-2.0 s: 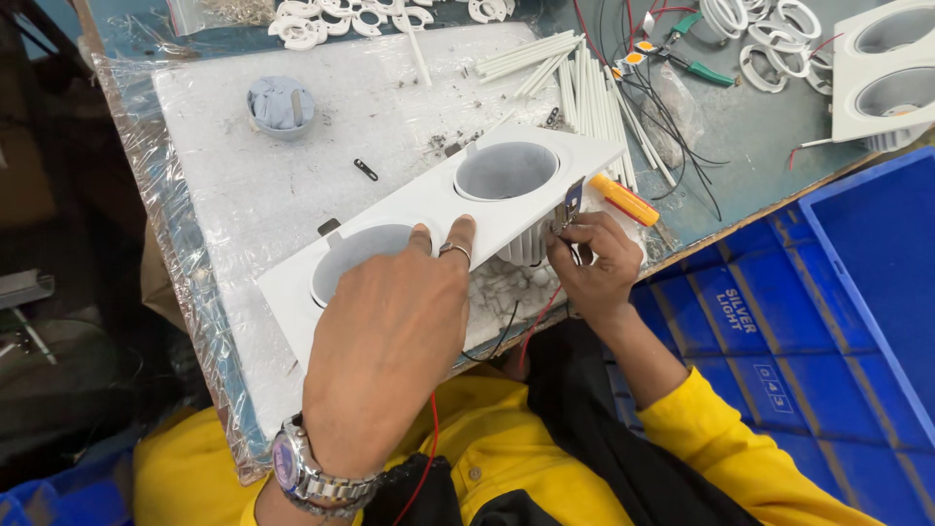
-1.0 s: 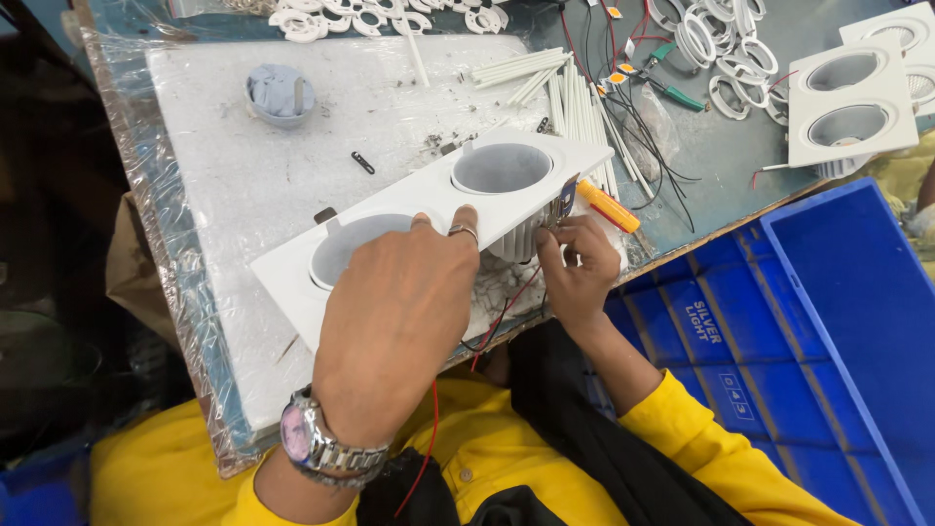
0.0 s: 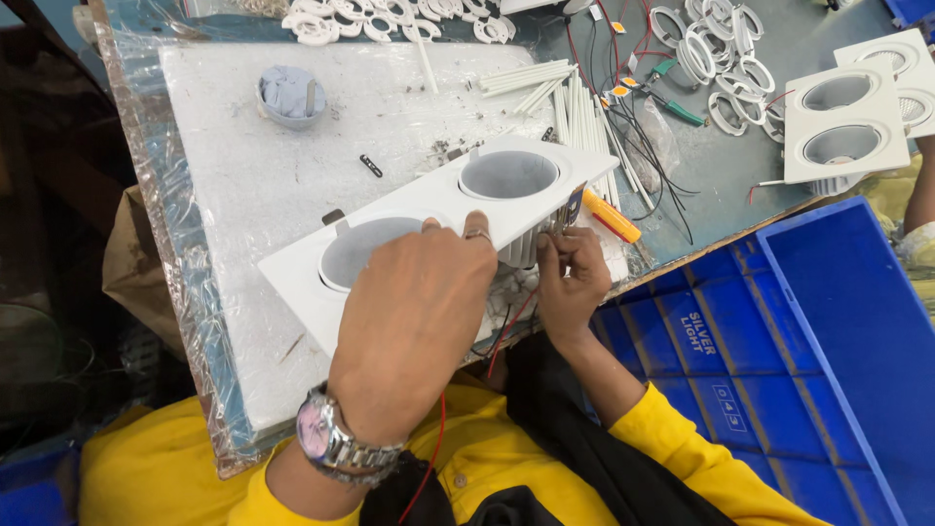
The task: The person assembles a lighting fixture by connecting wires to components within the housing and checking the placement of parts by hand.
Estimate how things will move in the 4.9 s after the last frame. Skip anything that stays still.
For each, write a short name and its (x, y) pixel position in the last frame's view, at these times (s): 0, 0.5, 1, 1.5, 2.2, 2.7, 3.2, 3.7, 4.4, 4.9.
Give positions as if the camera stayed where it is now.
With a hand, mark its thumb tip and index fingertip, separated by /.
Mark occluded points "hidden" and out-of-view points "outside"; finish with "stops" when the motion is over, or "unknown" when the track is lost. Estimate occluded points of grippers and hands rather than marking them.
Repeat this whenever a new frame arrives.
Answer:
left hand: (463, 256)/(463, 225) (468, 266)/(465, 264) (466, 259)/(462, 231) (465, 273)/(460, 218) (465, 269)/(465, 265) (469, 269)/(468, 270) (476, 271)/(466, 236) (479, 266)/(481, 266) (484, 264)/(490, 267) (468, 267)/(473, 269)
right hand: (543, 237)/(549, 246) (559, 230)/(563, 247) (553, 223)/(567, 239) (553, 218)/(562, 232) (562, 216)/(565, 229) (557, 225)/(562, 231) (559, 211)/(563, 222) (560, 219)/(573, 221) (573, 208)/(588, 213) (559, 207)/(572, 208)

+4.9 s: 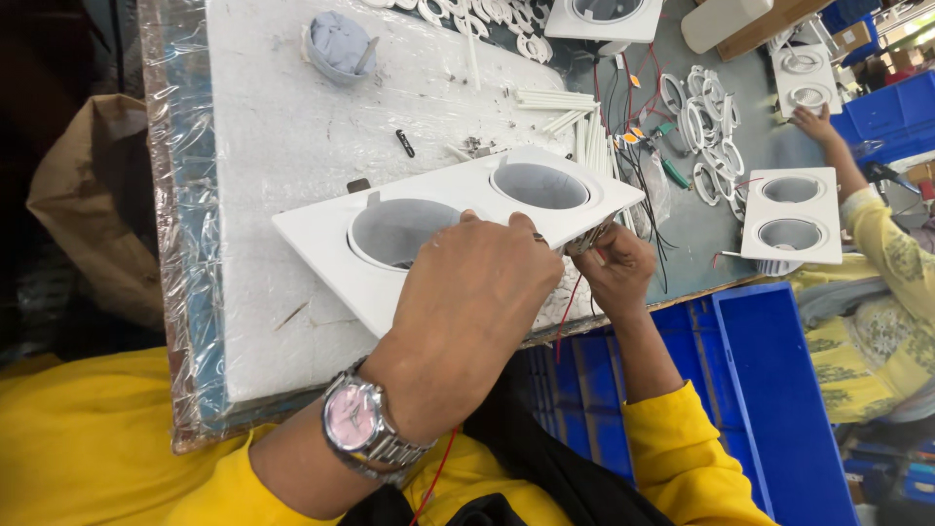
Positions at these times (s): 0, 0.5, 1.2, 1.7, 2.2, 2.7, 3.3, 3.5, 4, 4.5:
white twin downlight fixture: (470, 216) (472, 209) (472, 215) (471, 213) (474, 214) (474, 208) (470, 211) (455, 205) (465, 204) (467, 207)
left hand: (506, 283)/(510, 286) (503, 293)/(496, 287) (515, 283)/(518, 277) (521, 284)/(524, 281) (516, 281)/(516, 277) (526, 277)/(519, 276) (536, 275)/(517, 259) (508, 272)/(500, 256) (503, 284)/(505, 275) (508, 285)/(508, 279)
right hand: (574, 244)/(586, 248) (568, 241)/(581, 259) (576, 255)/(581, 250) (572, 259)/(571, 257) (574, 255)/(582, 255) (576, 239)/(580, 247) (538, 246)/(549, 238) (548, 250)/(558, 241) (583, 233)/(550, 213) (575, 224)/(524, 205)

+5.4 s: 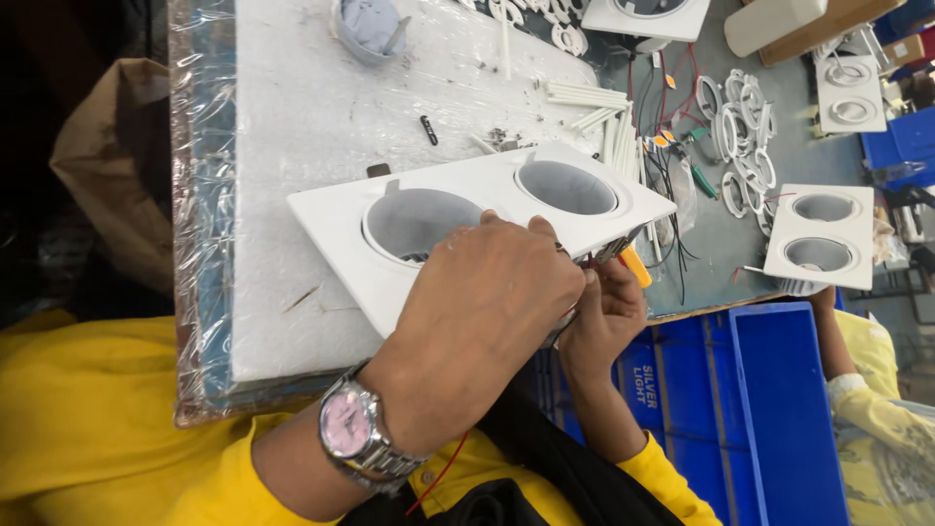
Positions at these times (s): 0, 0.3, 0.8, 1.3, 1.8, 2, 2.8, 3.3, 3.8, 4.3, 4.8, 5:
white twin downlight fixture: (494, 215) (498, 214) (511, 234) (533, 254) (555, 269) (562, 272) (568, 269) (549, 257) (523, 220) (502, 216) (533, 223) (568, 245)
left hand: (535, 287)/(528, 284) (528, 285)/(522, 282) (508, 280)/(512, 248) (501, 312)/(530, 252) (528, 314)/(544, 262) (535, 314)/(550, 267) (537, 313)/(551, 260) (519, 312)/(542, 256) (517, 292)/(545, 224) (510, 290)/(530, 220) (514, 286)/(543, 230) (563, 279)/(510, 180)
right hand: (591, 270)/(595, 257) (585, 270)/(593, 253) (573, 282)/(577, 273) (568, 281)/(566, 299) (571, 289)/(562, 299) (576, 292)/(562, 294) (571, 286)/(561, 296) (570, 281)/(574, 290) (591, 274)/(591, 264) (576, 270)/(579, 267) (657, 268)/(618, 255) (685, 199)/(626, 181)

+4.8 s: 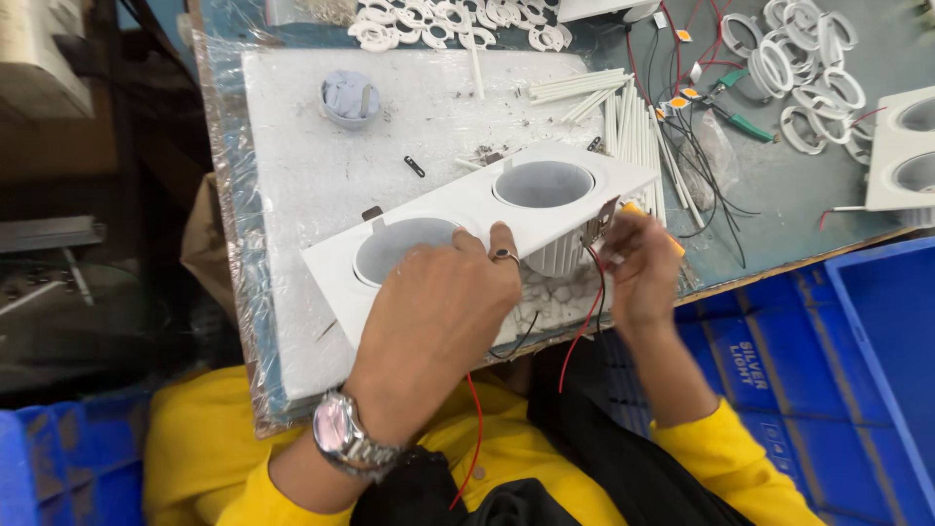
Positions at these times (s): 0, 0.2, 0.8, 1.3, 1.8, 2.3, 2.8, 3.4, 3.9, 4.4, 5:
white twin downlight fixture: (479, 222) (493, 235) (587, 290) (570, 283) (496, 217) (548, 274) (554, 244) (540, 224) stops
thin white wire sleeve: (476, 72) (476, 72) (476, 72) (476, 72) (476, 72) (476, 72) (476, 72) (476, 72) (476, 72) (515, 49) (653, 232)
left hand: (473, 280)/(489, 226) (490, 265)/(428, 197) (437, 356)/(377, 282) (425, 329)/(412, 286) (342, 246)/(345, 212) (407, 320)/(350, 246) (400, 268)/(370, 216) (475, 342)/(481, 332) (489, 341)/(494, 336) (444, 344)/(455, 343) (466, 357)/(471, 352)
right hand: (658, 223)/(621, 221) (660, 149)/(610, 147) (685, 260)/(687, 185) (688, 263)/(664, 181) (628, 287)/(616, 296) (477, 390)/(464, 369) (499, 358)/(488, 368) (502, 370)/(489, 378) (599, 114)/(587, 98) (518, 51)/(516, 45) (689, 232)/(676, 247)

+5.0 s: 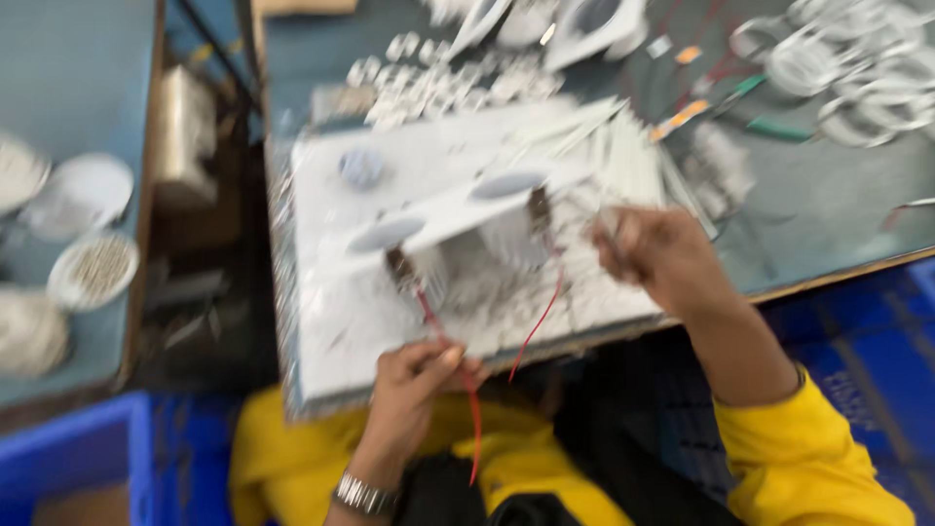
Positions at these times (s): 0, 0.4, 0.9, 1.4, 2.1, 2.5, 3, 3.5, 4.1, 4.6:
thin white wire sleeve: (608, 226) (520, 373) (525, 370) (531, 365) (515, 357) (519, 353) (558, 320) (539, 286) (520, 274) (509, 285)
left hand: (452, 353)/(462, 350) (434, 334)/(416, 326) (438, 328)/(420, 322) (466, 334)/(455, 326) (452, 339)/(436, 329) (478, 340)/(466, 330) (468, 282)/(497, 281) (385, 314)/(400, 313) (396, 258)/(391, 240) (401, 256)/(396, 239)
right hand: (632, 221)/(625, 237) (540, 376)/(525, 359) (542, 378)/(529, 360) (553, 367)/(541, 354) (534, 364)/(522, 346) (538, 360)/(526, 343) (582, 323)/(583, 307) (472, 284)/(469, 276) (460, 277)/(479, 285) (443, 281)/(477, 288)

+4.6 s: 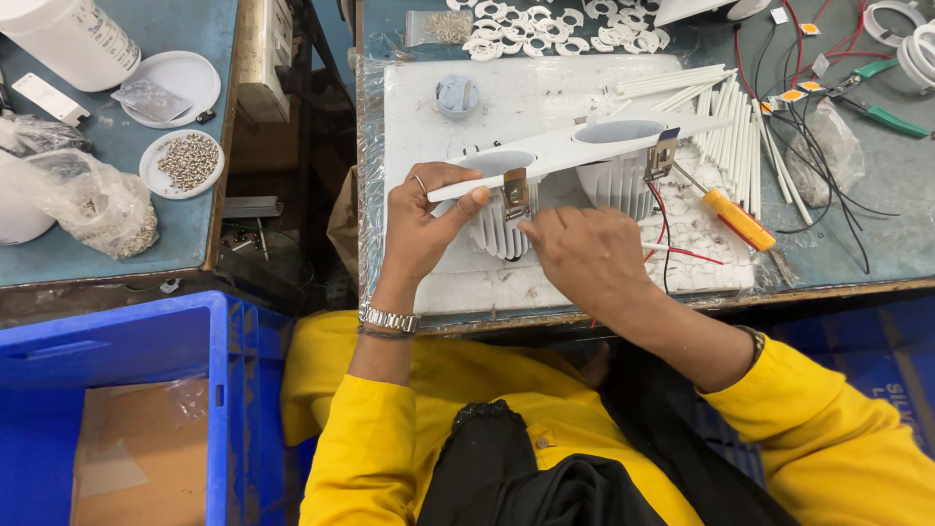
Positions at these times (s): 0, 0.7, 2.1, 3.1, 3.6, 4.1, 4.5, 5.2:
white twin downlight fixture: (561, 158) (575, 194) (600, 213) (588, 216) (591, 217) (583, 213) (578, 260) (546, 211)
thin white wire sleeve: (602, 238) hidden (586, 333) (597, 347) (695, 333) stops
left hand: (485, 197)/(477, 179) (531, 307)/(513, 262) (512, 250)/(500, 258) (510, 265)/(506, 268) (597, 198)/(590, 138) (669, 130)/(612, 139) (733, 211)/(675, 157) (645, 152)/(603, 153)
right hand: (521, 228)/(555, 240) (562, 296)/(564, 303) (594, 374)/(573, 373) (611, 419)/(603, 423) (666, 265)/(671, 245) (671, 250)/(674, 246) (657, 295)/(652, 267) (660, 316)/(650, 326)

